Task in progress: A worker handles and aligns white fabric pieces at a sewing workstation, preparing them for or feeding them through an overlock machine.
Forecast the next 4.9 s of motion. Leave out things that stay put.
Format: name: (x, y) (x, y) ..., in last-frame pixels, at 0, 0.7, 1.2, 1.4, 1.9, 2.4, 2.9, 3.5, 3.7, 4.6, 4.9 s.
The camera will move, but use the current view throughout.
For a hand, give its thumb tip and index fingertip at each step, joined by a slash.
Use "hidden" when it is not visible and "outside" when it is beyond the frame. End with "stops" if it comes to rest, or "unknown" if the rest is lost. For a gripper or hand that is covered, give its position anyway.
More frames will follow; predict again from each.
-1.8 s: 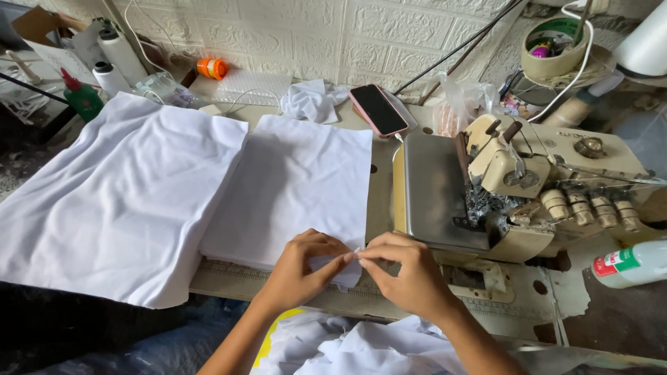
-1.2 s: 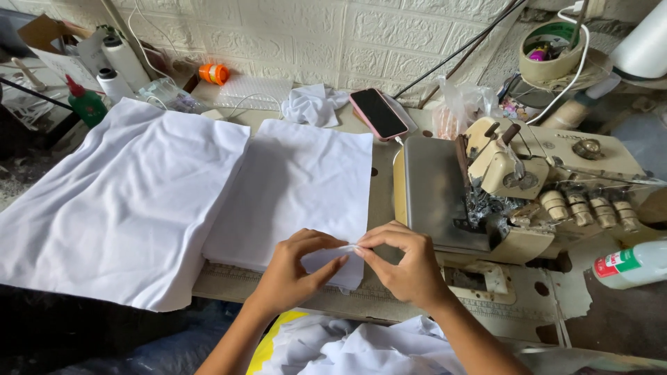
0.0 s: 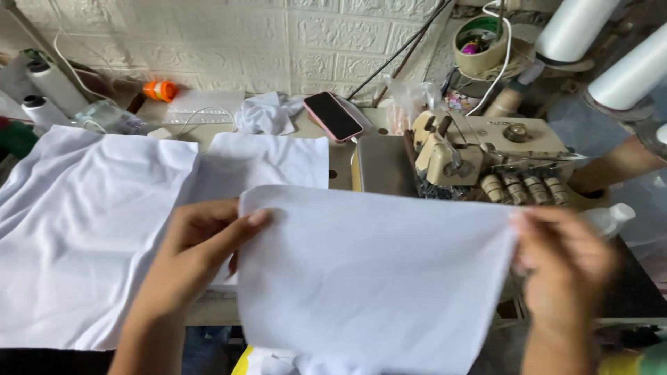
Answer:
white fabric piece: (370, 276) (352, 273) (356, 280) (374, 292) (399, 304) (397, 266) (384, 198) (434, 269) (454, 288) (369, 273) (368, 279)
left hand: (267, 215)/(251, 248) (425, 239)/(426, 208) (423, 233)/(417, 199) (387, 258)/(358, 229) (369, 294)/(390, 311) (370, 298)/(383, 283) (397, 213)/(390, 216) (408, 275)/(411, 262) (397, 264)/(407, 251) (303, 207)/(312, 203) (416, 256)/(424, 223)
right hand: (521, 218)/(524, 213) (449, 239)/(447, 230) (423, 319)/(422, 320) (426, 322)/(422, 318) (457, 347)/(458, 353) (452, 285)/(451, 288) (449, 218)/(446, 219) (468, 220)/(464, 236) (515, 258)/(501, 277) (442, 248)/(440, 244) (428, 247)/(424, 230)

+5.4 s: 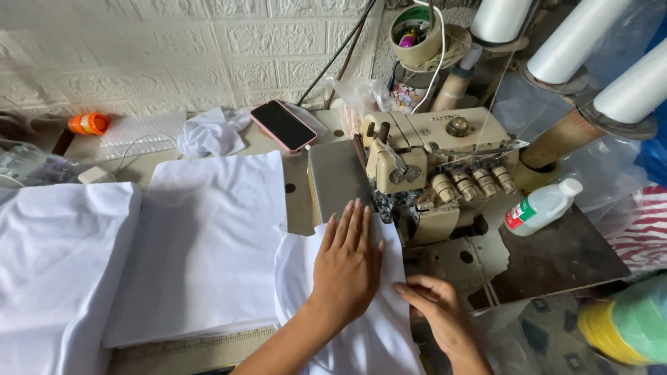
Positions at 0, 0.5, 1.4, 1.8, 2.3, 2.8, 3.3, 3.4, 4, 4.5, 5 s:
white fabric piece: (344, 302) (353, 303) (386, 322) (367, 296) (329, 228) (379, 289) (422, 319) (413, 338) (353, 309) (368, 309) (373, 325)
left hand: (384, 245)/(369, 209) (381, 248)/(350, 205) (354, 373)/(369, 346) (343, 367)/(349, 324) (336, 242)/(340, 229) (370, 367)/(392, 331) (401, 338)/(398, 324) (396, 333)/(383, 345) (324, 262)/(338, 271) (355, 304)/(351, 269) (284, 269)/(297, 273)
right hand: (397, 289)/(393, 283) (407, 329)/(407, 324) (438, 360)/(445, 357) (421, 329)/(423, 327) (398, 228)/(401, 223) (406, 245)/(396, 249) (446, 267)/(449, 285) (443, 258)/(433, 266) (374, 340)/(394, 303) (396, 315)/(395, 313) (444, 319)/(432, 310)

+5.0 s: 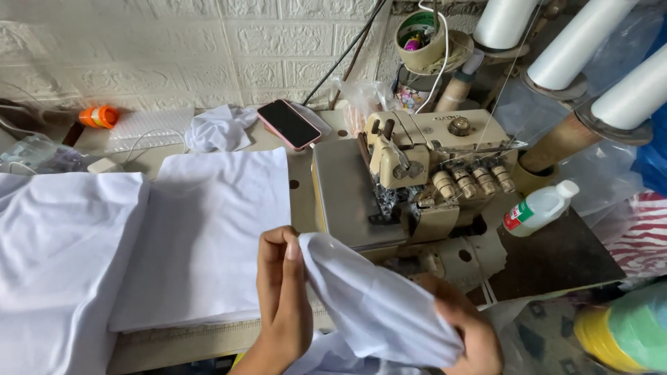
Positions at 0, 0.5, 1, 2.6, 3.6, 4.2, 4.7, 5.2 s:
white fabric piece: (375, 307) (351, 261) (358, 256) (343, 287) (356, 270) (354, 260) (341, 234) (338, 293)
left hand: (292, 249)/(303, 254) (364, 187)/(357, 186) (399, 245)/(378, 193) (311, 253)/(291, 271) (310, 266)/(321, 267) (319, 295)/(330, 282) (299, 261)/(304, 261) (308, 326)/(315, 305)
right hand: (443, 305)/(431, 297) (397, 278)/(396, 260) (405, 279)/(412, 256) (431, 356)/(402, 322) (406, 327)/(421, 321) (439, 336)/(431, 320) (394, 281)/(395, 275) (359, 287)/(356, 275)

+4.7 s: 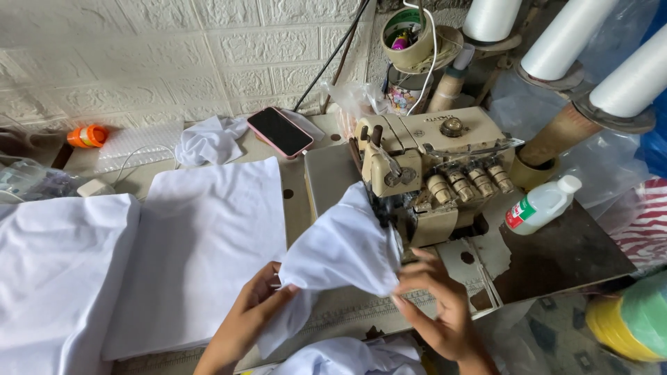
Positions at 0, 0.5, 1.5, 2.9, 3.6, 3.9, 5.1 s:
white fabric piece: (336, 255) (334, 319) outside outside outside hidden hidden
white fabric piece: (203, 255) (203, 255) (186, 271) (177, 267) (225, 268) (330, 326) (331, 309)
left hand: (294, 285)/(299, 284) (304, 358)/(311, 333) (258, 333)/(258, 330) (202, 299)/(205, 290) outside/(59, 350) (221, 267)/(190, 311) (364, 272)/(322, 224)
right hand: (393, 303)/(394, 297) (356, 312)/(353, 299) (352, 368)/(351, 365) (226, 277)/(226, 276) (508, 211)/(512, 174) (419, 238)/(424, 235) (402, 340)/(401, 336)

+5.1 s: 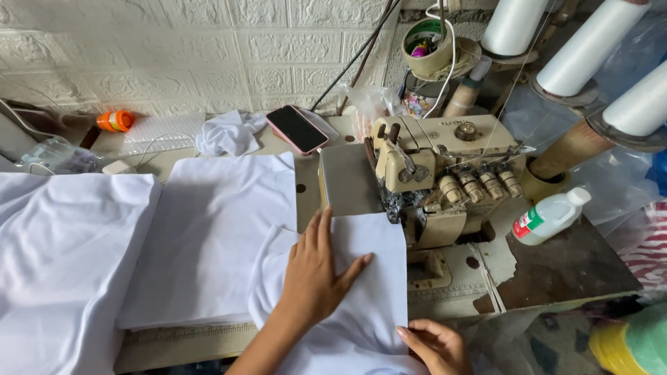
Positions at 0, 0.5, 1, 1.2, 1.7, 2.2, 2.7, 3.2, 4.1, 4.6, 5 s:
white fabric piece: (336, 292) (368, 311) (372, 299) (371, 276) (337, 210) (398, 291) (415, 308) (414, 327) (346, 337) (333, 301) (336, 307)
left hand: (370, 258)/(333, 210) (348, 308)/(355, 320) unknown
right hand: (402, 331)/(401, 328) (419, 350)/(414, 346) (425, 332)/(427, 337) (421, 291)/(421, 296) (409, 232)/(405, 232) (429, 227)/(423, 243) (478, 264)/(454, 261) (456, 302)/(433, 293) (401, 292)/(359, 296) (396, 248)/(392, 238) (391, 253)/(400, 230)

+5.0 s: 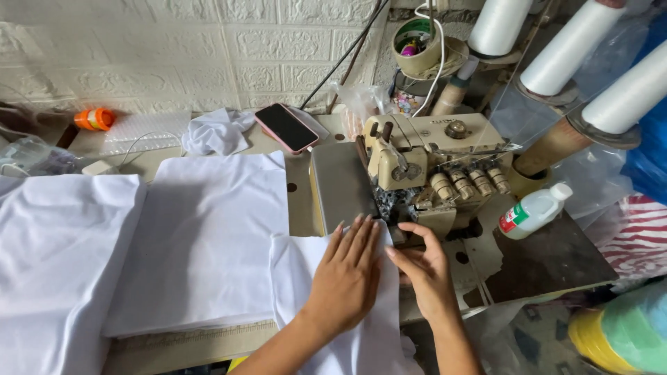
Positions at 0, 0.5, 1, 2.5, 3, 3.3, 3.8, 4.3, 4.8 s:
white fabric piece: (336, 307) (342, 293) (350, 291) (353, 261) (337, 210) (371, 297) (411, 299) (385, 290) (386, 278)
left hand: (380, 262)/(379, 225) (375, 252)/(378, 214) (368, 240)/(346, 212) (340, 290)/(351, 274) (337, 226)/(340, 225) (450, 325)/(437, 309) (398, 287)/(401, 262) (379, 253)/(380, 248) (376, 253)/(357, 193)
right hand: (389, 252)/(397, 229) (398, 259)/(414, 246) (405, 318)/(403, 314) (412, 266)/(408, 270) (405, 239)/(397, 236) (405, 243)/(396, 253) (442, 251)/(438, 268) (434, 291)/(422, 276) (417, 299)/(414, 295)

